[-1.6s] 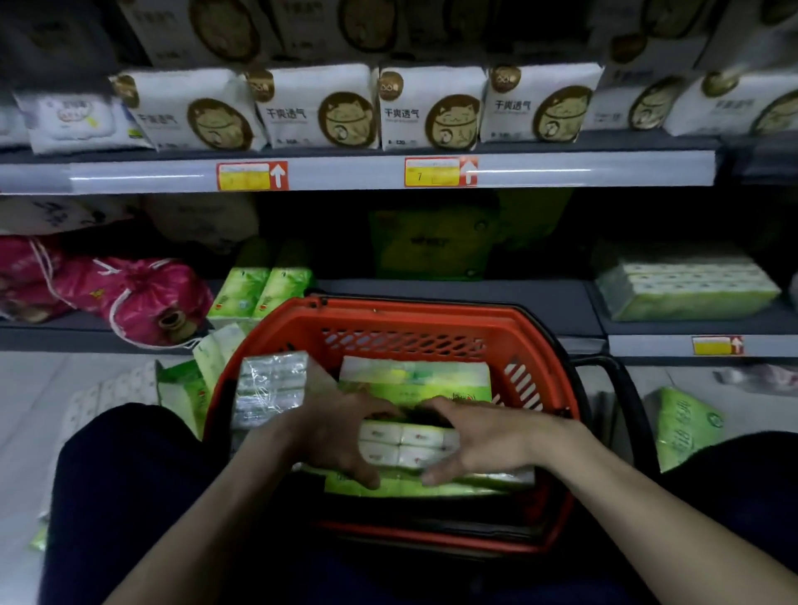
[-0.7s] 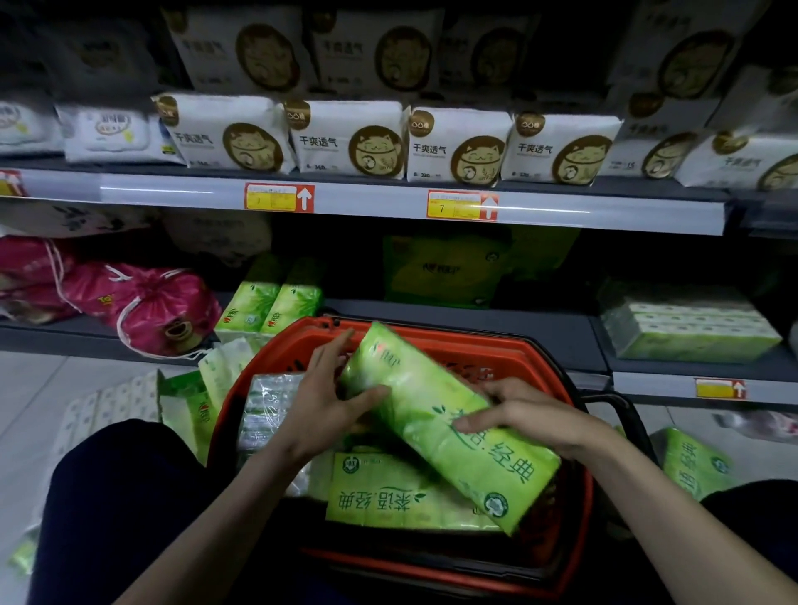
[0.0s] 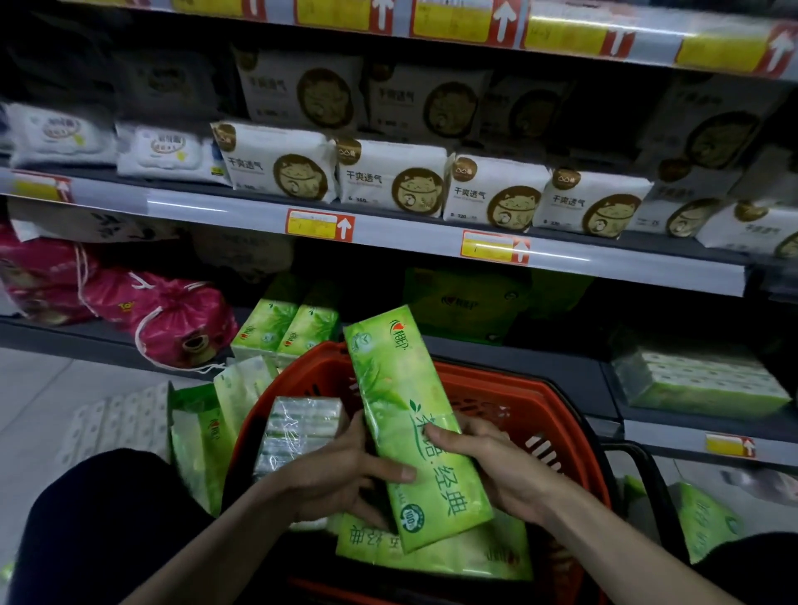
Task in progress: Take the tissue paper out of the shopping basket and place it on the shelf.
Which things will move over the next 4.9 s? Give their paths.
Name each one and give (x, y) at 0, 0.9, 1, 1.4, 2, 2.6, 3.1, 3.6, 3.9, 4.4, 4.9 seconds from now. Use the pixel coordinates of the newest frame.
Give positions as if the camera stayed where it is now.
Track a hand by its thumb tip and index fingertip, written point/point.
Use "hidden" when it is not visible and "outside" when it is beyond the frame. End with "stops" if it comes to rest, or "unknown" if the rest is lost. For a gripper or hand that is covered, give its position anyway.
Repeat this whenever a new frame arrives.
slim green tissue pack: (414, 427) (310, 305) (308, 309) (316, 316) (317, 323) (302, 316) (308, 325) stops
large green tissue bag: (244, 393) (244, 393) (244, 393) (244, 393) (244, 393) (244, 393) (237, 406) (240, 399) (225, 382) (166, 300) (333, 295)
left hand: (416, 483)/(404, 418) (277, 286)/(284, 293) (278, 293)/(281, 293) (283, 317)/(281, 309) (278, 337)/(279, 323) (246, 340)/(250, 333) (249, 366)/(240, 359) (250, 369)/(242, 375) (228, 348)/(221, 358) (120, 276)/(146, 264) (277, 325)/(308, 261)
right hand: (424, 431)/(415, 422) (301, 307)/(302, 304) (301, 309)/(306, 307) (308, 325)/(313, 309) (315, 335)/(324, 329) (277, 338)/(297, 308) (241, 397)/(272, 384) (247, 424)/(282, 364) (233, 418)/(276, 344) (202, 305)/(241, 272) (382, 284)/(388, 171)

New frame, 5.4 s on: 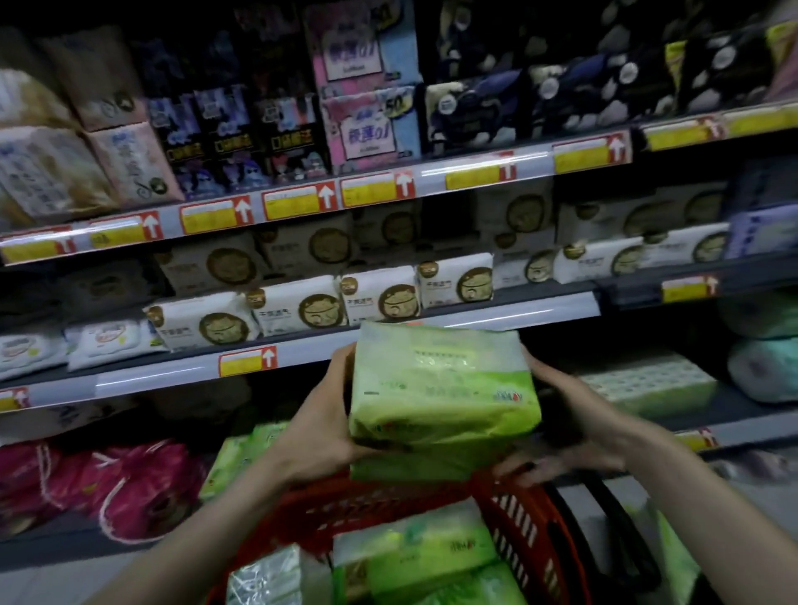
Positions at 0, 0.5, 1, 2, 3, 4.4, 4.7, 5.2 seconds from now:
large green tissue bag: (439, 399) (575, 422) (559, 410) (517, 375) (497, 370) (497, 364) stops
left hand: (407, 449)/(378, 344) (519, 445)/(498, 351) (536, 446)/(511, 397) (500, 354)/(488, 376) (498, 405)/(495, 397) (455, 444)/(456, 430) (443, 472)/(444, 462) (620, 358)/(624, 351)
right hand: (514, 349)/(481, 410) (617, 455)/(572, 419) (579, 435)/(568, 399) (536, 359)/(543, 371) (526, 377)/(508, 383) (478, 449)/(477, 429) (462, 471)/(458, 464) (622, 378)/(615, 378)

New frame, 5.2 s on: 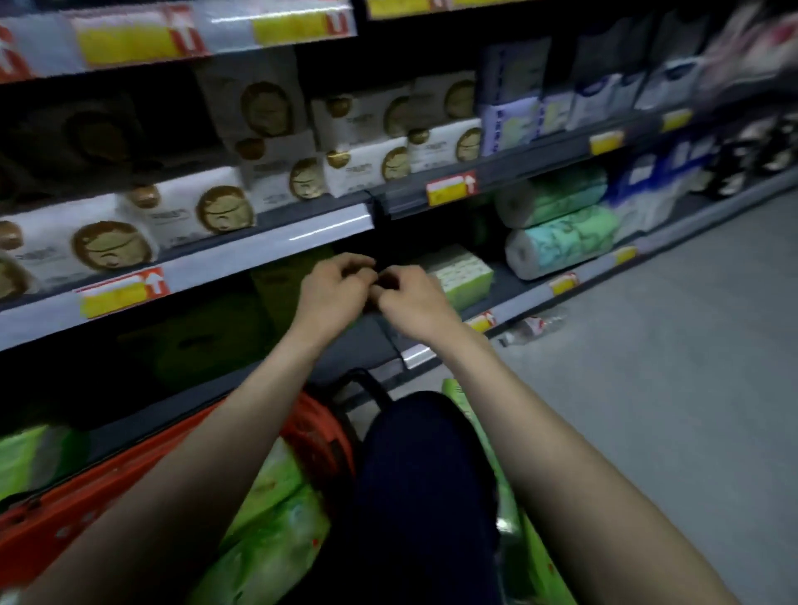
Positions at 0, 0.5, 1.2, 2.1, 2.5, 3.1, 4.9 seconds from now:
white and green pocket tissue multipack: (476, 430) (478, 439) (479, 390) (457, 292) (434, 272) (428, 257) (423, 267)
left hand: (370, 273)/(378, 265) (462, 397)/(457, 400) (460, 370)/(460, 377) (436, 302)/(425, 319) (411, 276)/(398, 291) (395, 278)/(383, 287) unknown
right hand: (372, 293)/(370, 294) (474, 432)/(487, 438) (444, 407)/(504, 388) (461, 295)/(471, 312) (430, 266)/(447, 282) (429, 273)/(452, 270) outside

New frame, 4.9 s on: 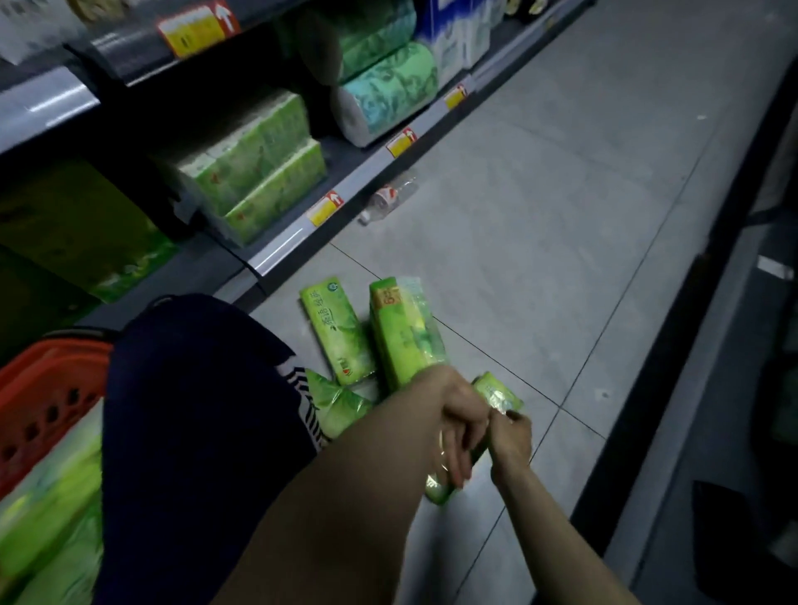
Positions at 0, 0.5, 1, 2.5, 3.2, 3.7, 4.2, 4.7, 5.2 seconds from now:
slim green tissue pack: (480, 424) (467, 433) (509, 421) outside outside outside outside outside outside
right hand: (487, 409)/(489, 418) (445, 461)/(442, 464) (498, 441)/(497, 446) outside outside outside outside outside outside

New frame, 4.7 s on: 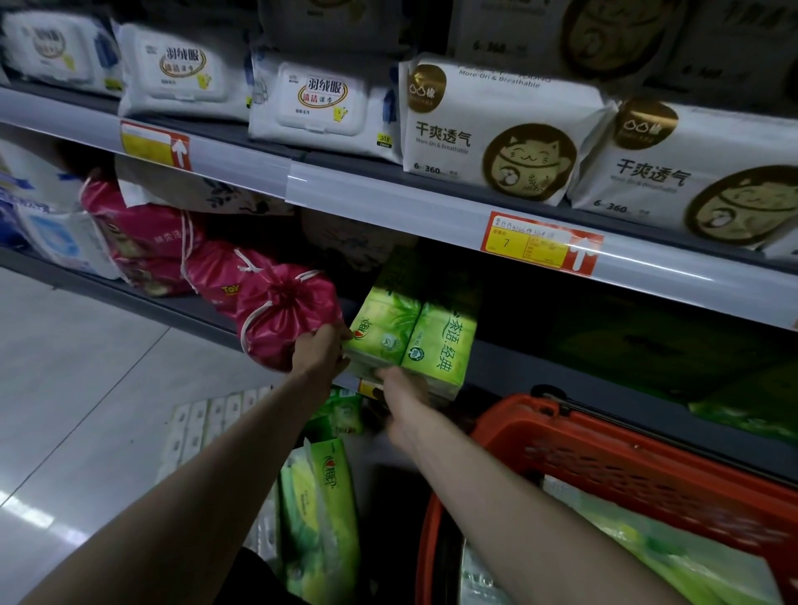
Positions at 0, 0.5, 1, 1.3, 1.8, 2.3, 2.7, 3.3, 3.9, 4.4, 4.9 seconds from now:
slim green tissue pack: outside outside outside outside outside outside outside (731, 580) (492, 379) (397, 312) (388, 312)
left hand: (347, 335)/(347, 339) (367, 334)/(364, 347) (717, 483)/(719, 478) (723, 599)/(732, 594) outside outside outside/(766, 525) (618, 475)/(611, 457) (467, 354)/(465, 359) (357, 299)/(353, 318) (362, 325)/(359, 319)
right hand: (371, 375)/(369, 379) (388, 346)/(384, 357) (730, 509)/(690, 510) outside outside outside outside/(781, 578) outside (510, 408)/(501, 391) (396, 323)/(402, 324) (395, 324)/(399, 327)

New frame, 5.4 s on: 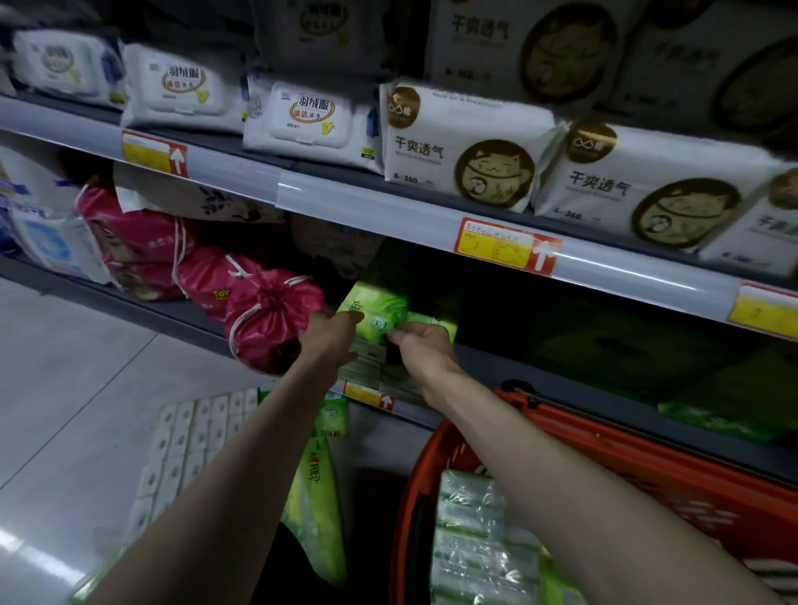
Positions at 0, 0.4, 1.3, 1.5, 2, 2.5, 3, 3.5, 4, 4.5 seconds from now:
slim green tissue pack: (374, 312) (386, 328) stops
large green tissue bag: outside outside outside outside outside outside outside (791, 602) outside outside
left hand: (359, 314)/(339, 316) (406, 320)/(420, 319) (597, 539)/(574, 485) outside/(630, 562) outside/(596, 574) outside/(592, 586) outside/(765, 512) outside/(725, 367) outside outside
right hand: (389, 330)/(393, 326) (479, 354)/(470, 358) (669, 584)/(651, 541) outside/(660, 594) outside/(654, 602) outside outside/(738, 532) outside outside unknown

